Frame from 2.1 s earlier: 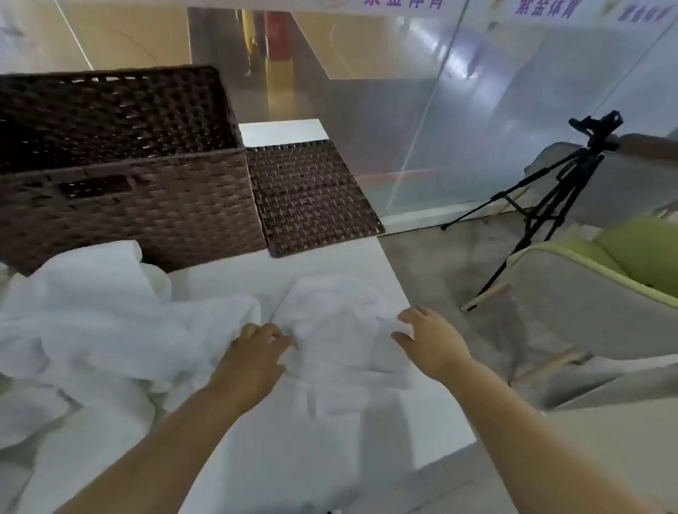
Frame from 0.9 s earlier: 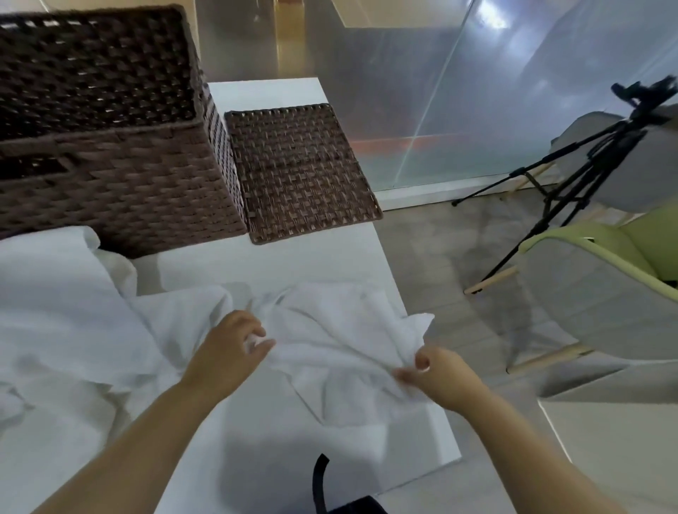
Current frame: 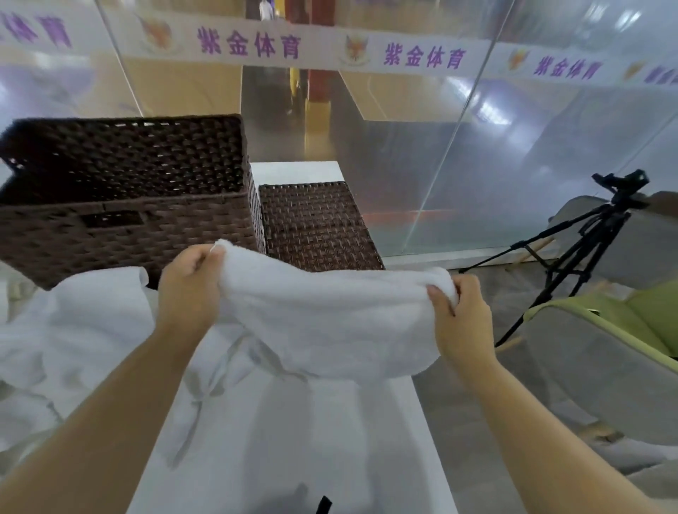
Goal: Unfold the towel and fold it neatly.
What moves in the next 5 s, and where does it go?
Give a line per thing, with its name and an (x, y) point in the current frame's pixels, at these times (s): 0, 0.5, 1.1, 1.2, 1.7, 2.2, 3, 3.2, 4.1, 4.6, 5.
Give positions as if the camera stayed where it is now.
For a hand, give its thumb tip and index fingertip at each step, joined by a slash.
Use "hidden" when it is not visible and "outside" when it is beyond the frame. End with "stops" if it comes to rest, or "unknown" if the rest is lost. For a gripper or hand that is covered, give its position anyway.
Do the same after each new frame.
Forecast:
white towel: (334, 318) (298, 391) (297, 409) (301, 407) (311, 381) (317, 332) outside outside (329, 403) (319, 387) (319, 387)
left hand: (217, 242)/(231, 253) (206, 379)/(212, 393) (224, 402)/(217, 391) (230, 389)/(223, 380) (192, 339)/(193, 331) (157, 267)/(141, 232) outside outside (222, 318)/(213, 307) (265, 391)/(266, 390) (280, 510)/(277, 470)
right hand: (432, 283)/(443, 289) (383, 422)/(394, 425) (362, 380)/(371, 384) (367, 374)/(371, 384) (403, 330)/(404, 329) (445, 238)/(450, 218) (606, 428)/(660, 469) outside (413, 301)/(412, 296) (375, 362)/(374, 355) (369, 467)/(363, 422)

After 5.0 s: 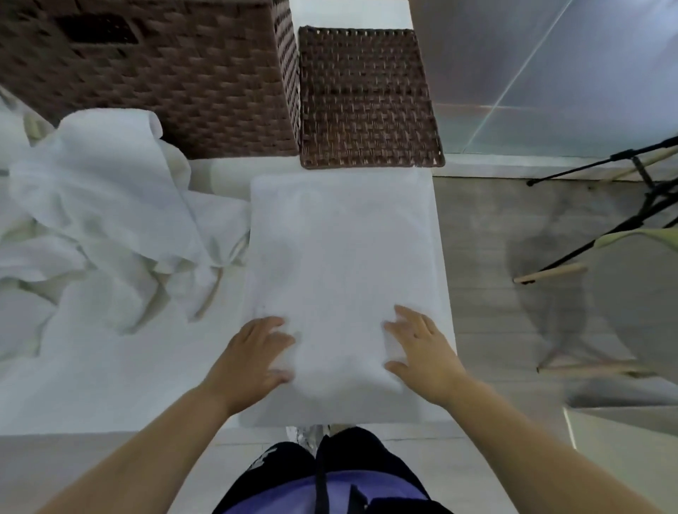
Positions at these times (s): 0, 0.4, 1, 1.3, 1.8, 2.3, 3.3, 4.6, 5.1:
white towel: (342, 281) (342, 281) (340, 271) (341, 270) (341, 268) (341, 259) (375, 266) (368, 372) (349, 333)
left hand: (291, 376)/(292, 342) (284, 365)/(284, 361) (271, 365)/(286, 379) (275, 394)/(278, 373) (281, 364)/(272, 368) (274, 336)/(278, 336) (211, 56)/(245, 33) (270, 397)/(282, 384) (265, 286)/(275, 285)
right hand: (383, 358)/(384, 317) (390, 367)/(387, 340) (431, 387)/(413, 375) (407, 398)/(404, 376) (405, 357)/(399, 348) (425, 318)/(426, 321) (657, 119)/outside (469, 383)/(460, 381) (422, 278)/(417, 280)

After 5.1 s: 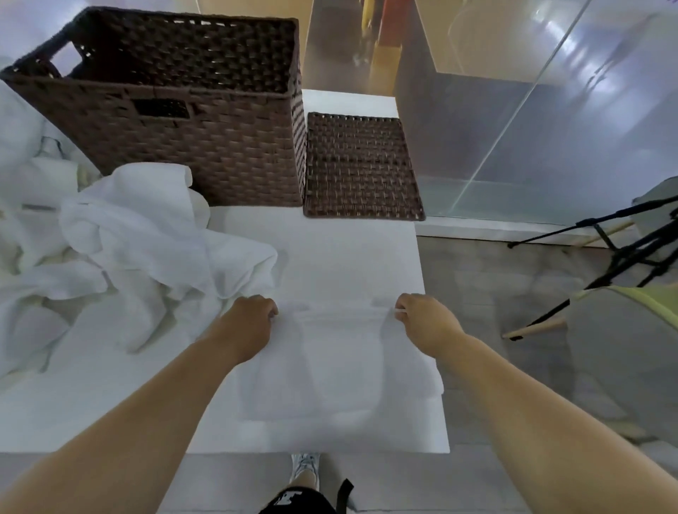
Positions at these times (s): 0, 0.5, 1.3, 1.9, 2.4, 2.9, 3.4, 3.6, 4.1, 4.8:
white towel: (339, 360) (335, 351) (342, 338) (362, 334) (367, 337) (383, 303) (366, 338) (363, 340) (361, 314) (376, 288)
left hand: (266, 311)/(275, 312) (286, 295)/(280, 301) (309, 309)/(312, 300) (333, 311)/(320, 300) (334, 311)/(330, 291) (335, 296)/(338, 280) (325, 305)/(314, 287) (326, 340)/(328, 316) (328, 317)/(334, 297) (298, 323)/(294, 313)
right hand: (405, 310)/(401, 312) (401, 297)/(398, 297) (375, 324)/(372, 295) (400, 340)/(411, 341) (411, 334)/(421, 308) (424, 312)/(435, 294) (413, 315)/(432, 301) (403, 353)/(406, 326) (404, 331)/(388, 301) (377, 307)/(381, 297)

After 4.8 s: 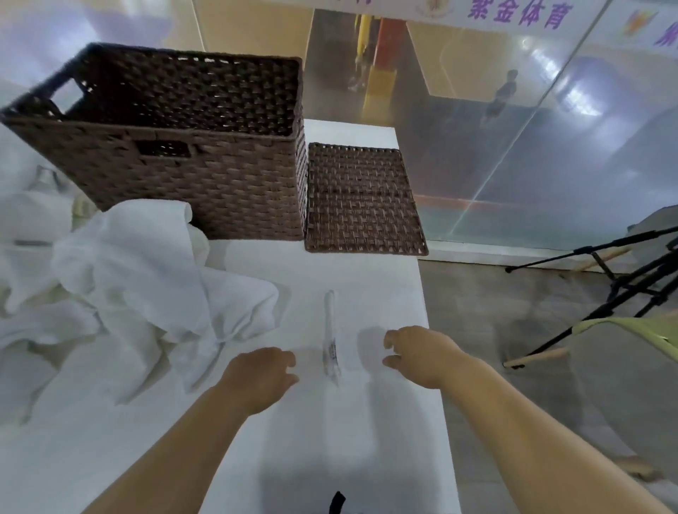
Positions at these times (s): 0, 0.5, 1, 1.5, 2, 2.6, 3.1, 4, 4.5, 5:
white towel: (154, 276) (154, 276) (151, 275) (147, 258) (148, 259) (123, 265) (7, 452) (92, 500) (155, 376) (173, 370)
left hand: (300, 371)/(295, 358) (174, 364)/(174, 359) (115, 301)/(103, 294) (89, 279)/(96, 269) (9, 220)/(6, 201) outside outside outside (7, 241)/(8, 224) (97, 358)/(91, 360)
right hand: (383, 355)/(386, 342) (288, 354)/(300, 341) (191, 306)/(207, 301) (232, 214)/(224, 222) (280, 213)/(269, 192) (309, 124)/(328, 83) (281, 265)/(252, 306) (266, 376)/(273, 400) (276, 271)/(300, 255) (244, 361)/(248, 359)

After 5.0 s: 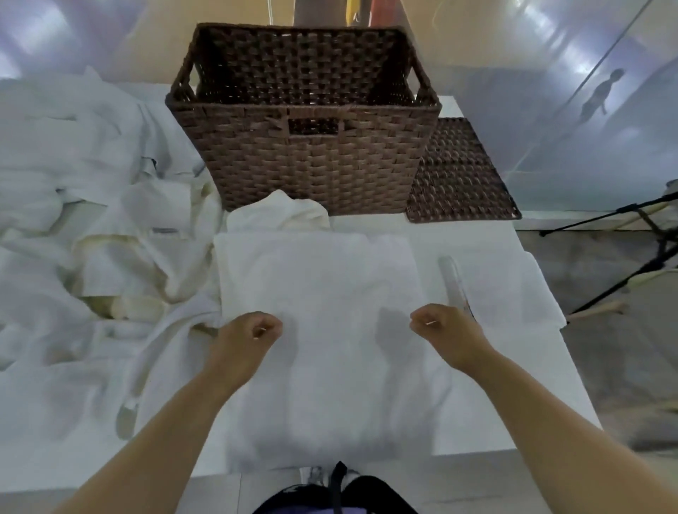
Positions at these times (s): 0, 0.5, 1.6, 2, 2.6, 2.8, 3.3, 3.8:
white towel: (328, 339) (328, 339) (344, 233) (327, 300) (325, 298) (324, 299) (334, 279) (357, 208)
left hand: (280, 329)/(281, 330) (305, 465)/(303, 427) (211, 210)/(248, 204) (260, 379)/(271, 372) (276, 376)/(271, 376) (278, 368)/(267, 372) (269, 317)/(267, 314) (179, 24)/(171, 30)
right hand: (410, 323)/(409, 321) (417, 428)/(405, 394) (490, 201)/(480, 205) (412, 341)/(403, 344) (385, 376)/(392, 351) (383, 372)/(394, 349) (422, 293)/(420, 292) (567, 35)/(588, 83)

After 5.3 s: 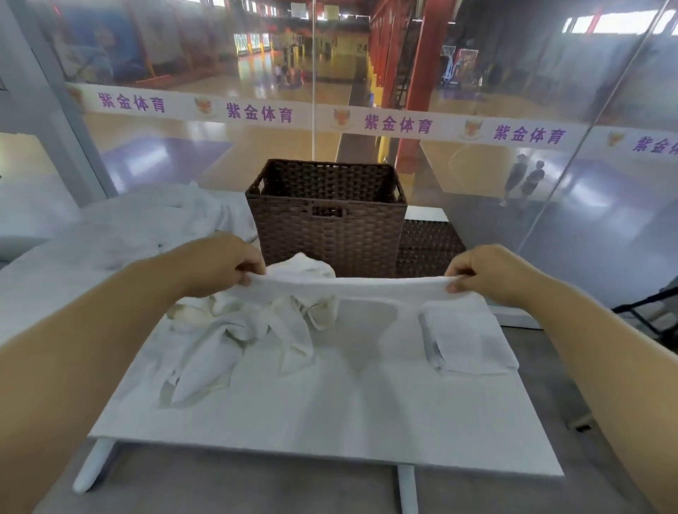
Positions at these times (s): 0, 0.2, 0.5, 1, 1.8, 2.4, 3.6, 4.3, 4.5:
white towel: (350, 288) (342, 347) (334, 396) (339, 399) (332, 410) (328, 401) (334, 399) stops
left hand: (250, 277)/(264, 279) (232, 356)/(257, 367) (231, 442)/(250, 443) (259, 440)/(263, 444) (262, 361)/(266, 345) (253, 332)/(255, 337) (278, 389)/(279, 374) (278, 343)/(275, 329) (275, 336)/(271, 335)
right hand: (448, 290)/(448, 292) (435, 366)/(431, 370) (433, 443)/(424, 444) (417, 444)/(418, 445) (358, 364)/(362, 344) (361, 359)/(367, 345) (378, 400)/(378, 393) (418, 357)/(408, 342) (414, 352)/(411, 352)

